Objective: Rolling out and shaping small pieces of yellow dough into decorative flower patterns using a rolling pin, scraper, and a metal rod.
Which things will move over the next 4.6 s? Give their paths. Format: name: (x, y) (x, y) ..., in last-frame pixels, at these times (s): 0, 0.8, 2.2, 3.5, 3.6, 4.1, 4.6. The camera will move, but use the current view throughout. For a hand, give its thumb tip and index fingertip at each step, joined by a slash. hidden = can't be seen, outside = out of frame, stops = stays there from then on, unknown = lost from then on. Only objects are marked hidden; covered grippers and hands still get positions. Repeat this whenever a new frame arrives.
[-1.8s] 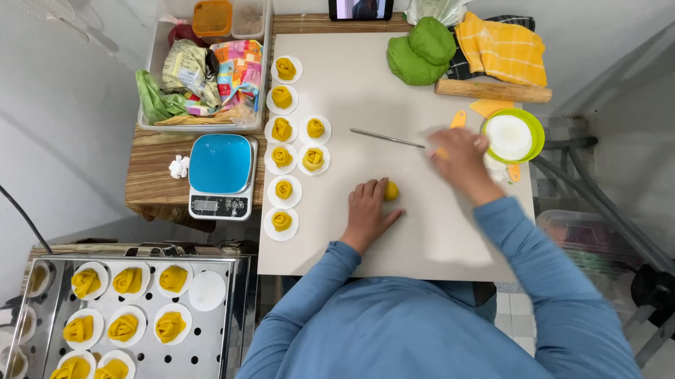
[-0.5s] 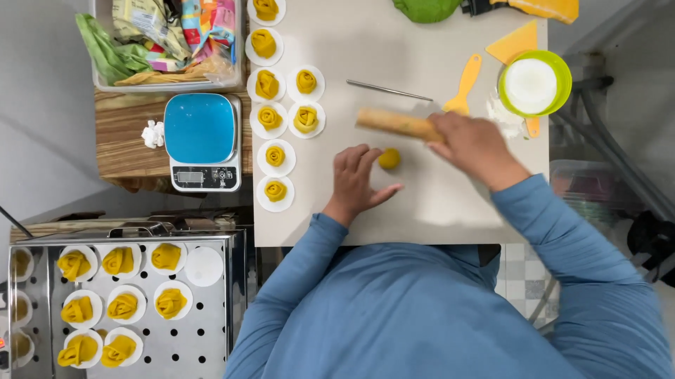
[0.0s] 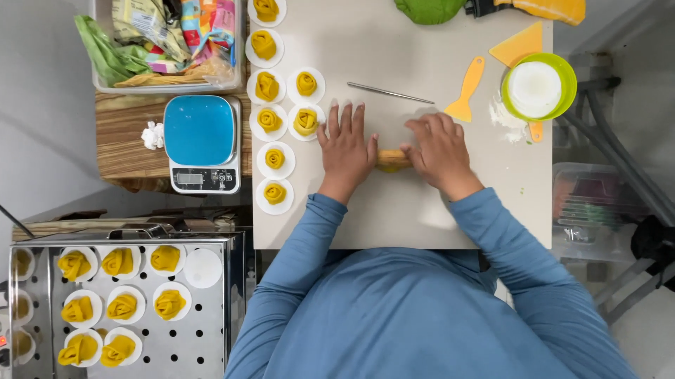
wooden rolling pin: (394, 158) (389, 172) (392, 177) (480, 132) (484, 124) (423, 132) (388, 174)
left hand: (375, 135)/(362, 107) (371, 171)/(363, 143) (375, 189)/(363, 157) (391, 164)/(393, 131) (394, 160)/(396, 141) (373, 162)/(366, 139) (368, 148)/(367, 120)
right hand: (402, 146)/(408, 125) (400, 172)/(406, 143) (405, 186)/(414, 154) (462, 170)/(482, 147) (464, 167)/(483, 146) (428, 164)/(442, 139) (396, 191)/(399, 168)

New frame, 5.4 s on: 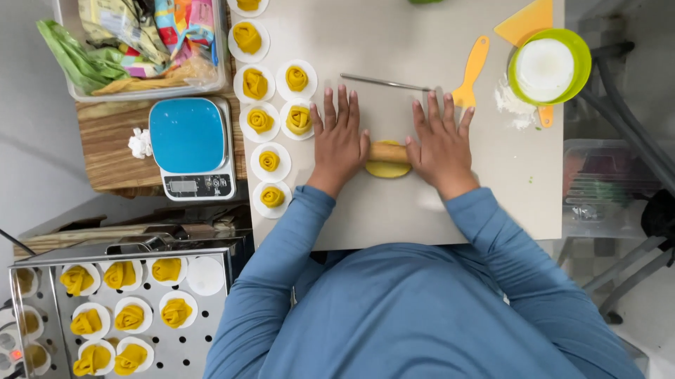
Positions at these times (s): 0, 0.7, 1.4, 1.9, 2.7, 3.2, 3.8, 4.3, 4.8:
wooden rolling pin: (390, 154) (391, 148) (388, 166) (388, 155) (389, 144) (396, 175) (390, 151) (395, 173) (394, 159)
left hand: (367, 133)/(354, 93) (366, 124)/(352, 87) (364, 164)/(350, 132) (363, 140)/(348, 108) (364, 120)/(347, 89) (357, 185)/(351, 156) (366, 137)/(349, 107) (360, 183)/(350, 156) (367, 155)/(353, 125)
right hand: (407, 139)/(416, 104) (412, 132)/(417, 97) (404, 165)/(412, 133) (406, 146)/(412, 113) (409, 122)/(412, 88) (399, 186)/(406, 154) (402, 135)/(406, 105) (399, 178)/(405, 146) (398, 148)/(404, 119)

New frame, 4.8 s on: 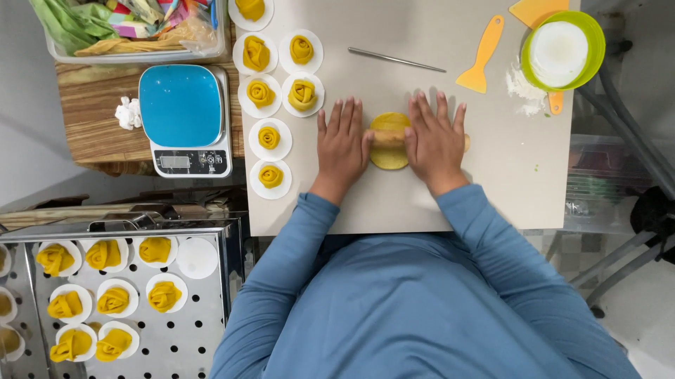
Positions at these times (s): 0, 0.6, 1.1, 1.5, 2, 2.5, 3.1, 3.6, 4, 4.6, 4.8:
wooden rolling pin: (401, 140) (402, 155) (402, 144) (400, 134) (437, 136) (500, 140) (434, 134) (400, 152) (389, 123) (397, 157) (401, 158)
piece of yellow dough: (390, 142) (391, 138) (390, 142) (390, 146) (395, 148) (402, 149) (390, 156) (388, 149) stops
left hand: (373, 134)/(359, 102) (366, 165)/(358, 137) (370, 145)/(360, 111) (371, 124)/(361, 97) (371, 132)/(370, 106) (400, 130)/(397, 126) (352, 146)/(347, 117) (376, 150)/(360, 113) (361, 91)/(342, 54) (380, 167)/(365, 136) (356, 143)/(361, 124)
right hand: (406, 128)/(413, 98) (404, 163)/(411, 129) (403, 144)/(411, 109) (404, 120)/(412, 87) (452, 162)/(471, 137) (482, 163)/(511, 139) (448, 162)/(467, 135) (403, 155)/(402, 121) (400, 89)/(400, 50) (400, 170)/(409, 134) (422, 163)/(428, 145)

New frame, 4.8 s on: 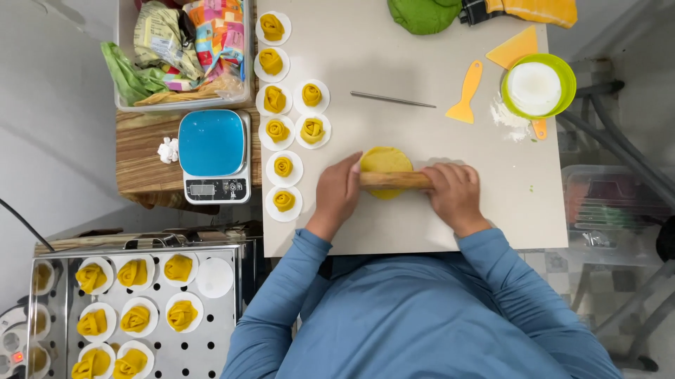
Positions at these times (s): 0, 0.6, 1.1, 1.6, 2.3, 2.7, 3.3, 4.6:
wooden rolling pin: (399, 180) (438, 157) (443, 153) (397, 174) (396, 179) (394, 182) (400, 174) (397, 173)
left hand: (357, 166)/(361, 151) (390, 157)/(390, 152) (373, 174)/(365, 142) (372, 156)/(365, 131) (371, 174)/(360, 151) (372, 183)/(359, 156) (393, 193)/(374, 165) (366, 181)/(362, 163)
right hand: (420, 185)/(423, 169) (451, 181)/(469, 155) (455, 180)/(473, 154) (405, 184)/(411, 163) (416, 170)/(421, 148) (412, 175)/(417, 147) (417, 155)/(405, 129) (411, 199)/(420, 172)

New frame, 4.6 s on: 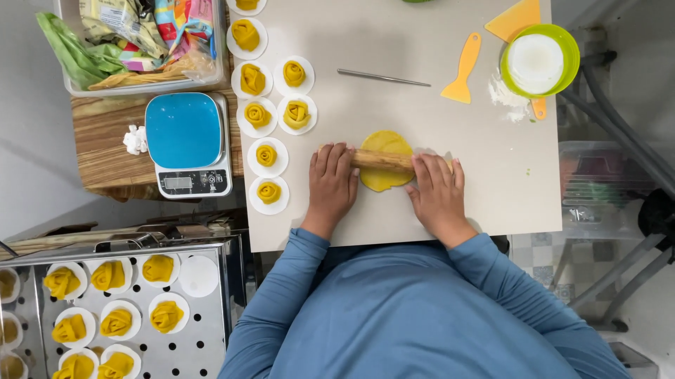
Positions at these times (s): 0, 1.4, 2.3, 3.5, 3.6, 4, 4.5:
wooden rolling pin: (390, 161) (445, 81) (445, 85) (455, 93) stops
piece of yellow dough: (386, 161) (394, 171) (398, 170) (389, 169) (389, 169) (389, 167) (389, 162)
left hand: (357, 169)/(352, 150) (385, 150)/(383, 153) (373, 180)/(396, 155) (364, 171)/(353, 155) (363, 170)/(354, 157) (364, 162)/(364, 150) (368, 154)/(362, 145)
right hand: (405, 187)/(414, 158) (458, 116)/(475, 101) (461, 121)/(467, 108) (403, 147)/(402, 130) (406, 149)/(407, 131) (399, 151)/(401, 136) (406, 149)/(405, 137)

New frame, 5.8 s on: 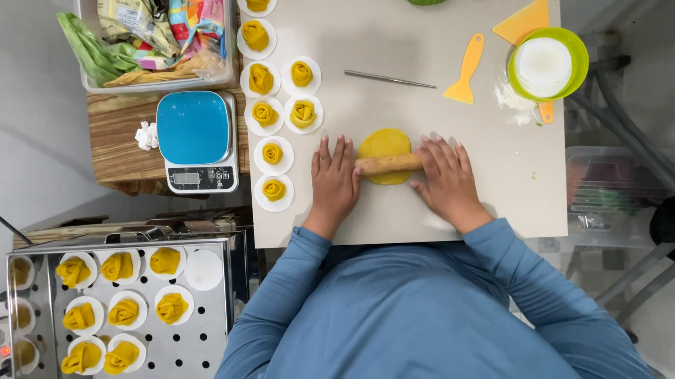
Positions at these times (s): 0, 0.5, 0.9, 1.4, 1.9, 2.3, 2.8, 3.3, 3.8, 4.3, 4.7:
wooden rolling pin: (392, 163) (392, 164) (386, 143) (391, 171) (443, 129) (437, 133) (438, 133) (392, 180) (388, 150) (387, 178) (386, 153)
left hand: (360, 168)/(351, 142) (359, 167)/(350, 137) (355, 125)/(339, 99) (364, 180)/(354, 153) (376, 158)/(369, 128) (384, 147)/(379, 144) (352, 159)/(328, 124) (366, 166)/(353, 138) (360, 121)/(348, 92) (364, 184)/(350, 154) (362, 134)/(345, 105)
right hand: (407, 185)/(419, 147) (405, 182)/(418, 144) (405, 129)/(410, 103) (412, 180)/(415, 154) (453, 170)/(472, 142) (451, 172)/(470, 144) (452, 171)/(471, 145) (402, 192)/(408, 165) (408, 126)/(408, 99) (405, 191)/(413, 158) (403, 136)/(410, 104)

